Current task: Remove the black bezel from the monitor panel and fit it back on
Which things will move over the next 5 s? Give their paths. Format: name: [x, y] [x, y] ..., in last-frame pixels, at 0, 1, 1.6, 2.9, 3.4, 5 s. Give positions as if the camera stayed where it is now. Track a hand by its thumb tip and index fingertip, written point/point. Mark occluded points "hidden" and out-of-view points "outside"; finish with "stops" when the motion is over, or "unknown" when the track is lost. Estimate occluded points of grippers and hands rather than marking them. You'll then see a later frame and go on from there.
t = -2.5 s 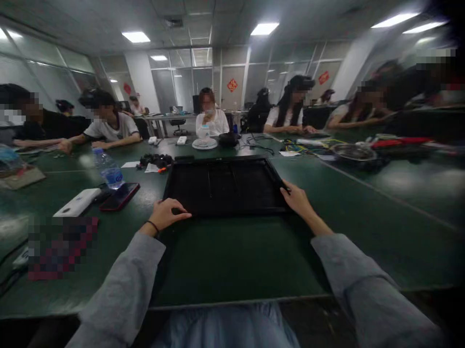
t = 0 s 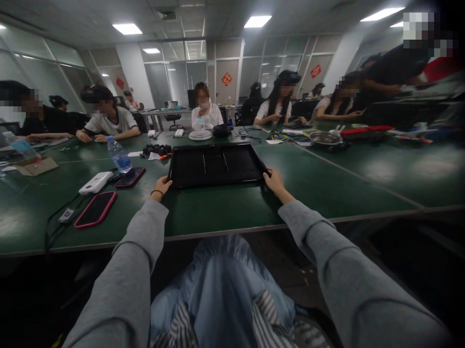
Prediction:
right hand: [264, 173]/[266, 168] [261, 167]/[264, 163] [261, 167]/[264, 163] [240, 168]/[244, 153] [269, 155]/[285, 144] [261, 159]/[269, 147]

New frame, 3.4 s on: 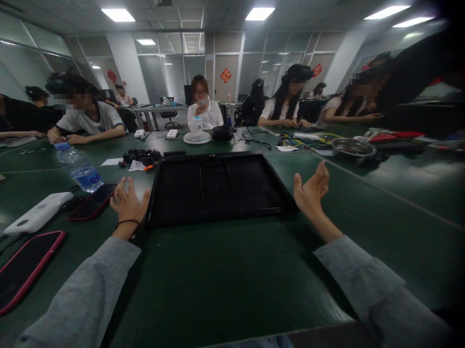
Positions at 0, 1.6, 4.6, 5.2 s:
left hand: [149, 190]/[134, 179] [158, 194]/[155, 183] [161, 195]/[158, 184] [159, 195]/[155, 188]
right hand: [295, 177]/[321, 161] [283, 183]/[296, 165] [217, 340]/[195, 310] [279, 184]/[276, 177]

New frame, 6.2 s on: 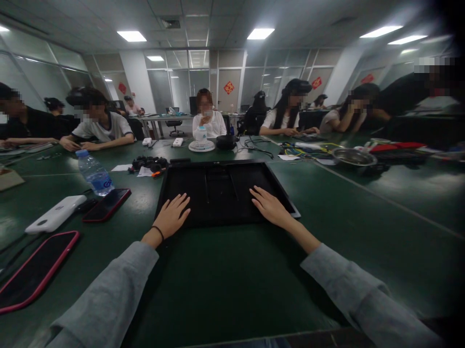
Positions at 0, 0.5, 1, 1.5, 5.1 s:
black rectangular monitor bezel: [223, 192] [223, 192] [223, 192] [223, 192] [284, 153]
left hand: [189, 211]/[191, 198] [188, 208]/[185, 190] [189, 207]/[188, 198] [198, 188]/[191, 175] [161, 194]/[161, 193]
right hand: [254, 200]/[249, 190] [255, 199]/[257, 181] [251, 201]/[249, 190] [238, 182]/[242, 168] [306, 185]/[329, 169]

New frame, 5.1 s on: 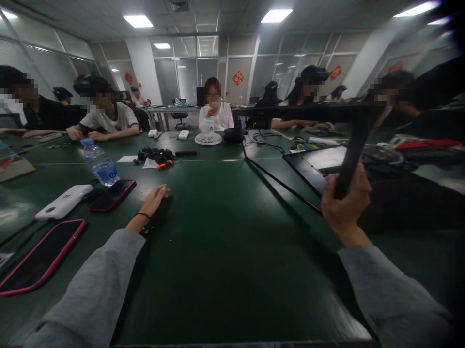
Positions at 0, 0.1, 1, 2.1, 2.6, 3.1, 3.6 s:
black rectangular monitor bezel: [305, 145] [286, 145] [229, 177] [233, 166] [229, 187] stops
left hand: [166, 186]/[166, 185] [168, 187]/[159, 180] [169, 186]/[168, 194] [166, 188]/[165, 182] [171, 198]/[171, 197] stops

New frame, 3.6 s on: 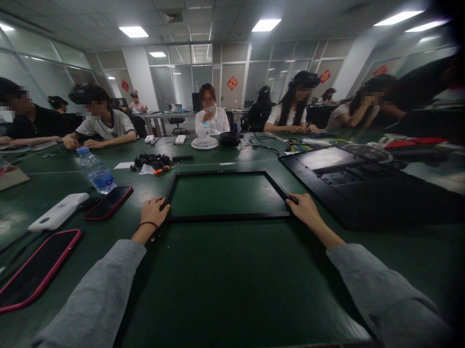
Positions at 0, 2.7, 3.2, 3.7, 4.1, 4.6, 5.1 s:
black rectangular monitor bezel: [226, 194] [226, 188] [223, 165] [228, 175] [231, 181] stops
black monitor panel: [359, 180] hidden hidden [230, 186] stops
left hand: [168, 205]/[166, 201] [187, 214]/[182, 210] [181, 203]/[177, 200] [182, 205]/[177, 201] [188, 211]/[184, 206] [189, 213]/[187, 207] [177, 201]/[172, 194]

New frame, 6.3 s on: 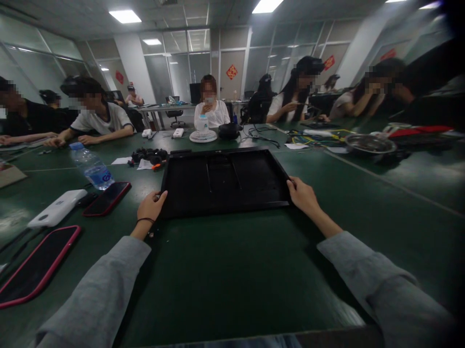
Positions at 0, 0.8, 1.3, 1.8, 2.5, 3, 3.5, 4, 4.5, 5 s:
left hand: [166, 192]/[162, 194] [188, 203]/[190, 189] [190, 206]/[189, 191] [190, 206]/[189, 194] [190, 206]/[188, 190] [190, 206]/[189, 192] [190, 206]/[190, 193] stops
right hand: [288, 182]/[287, 178] [266, 190]/[266, 178] [267, 190]/[267, 179] [268, 191]/[263, 182] [268, 191]/[264, 178] [268, 191]/[264, 183] stops

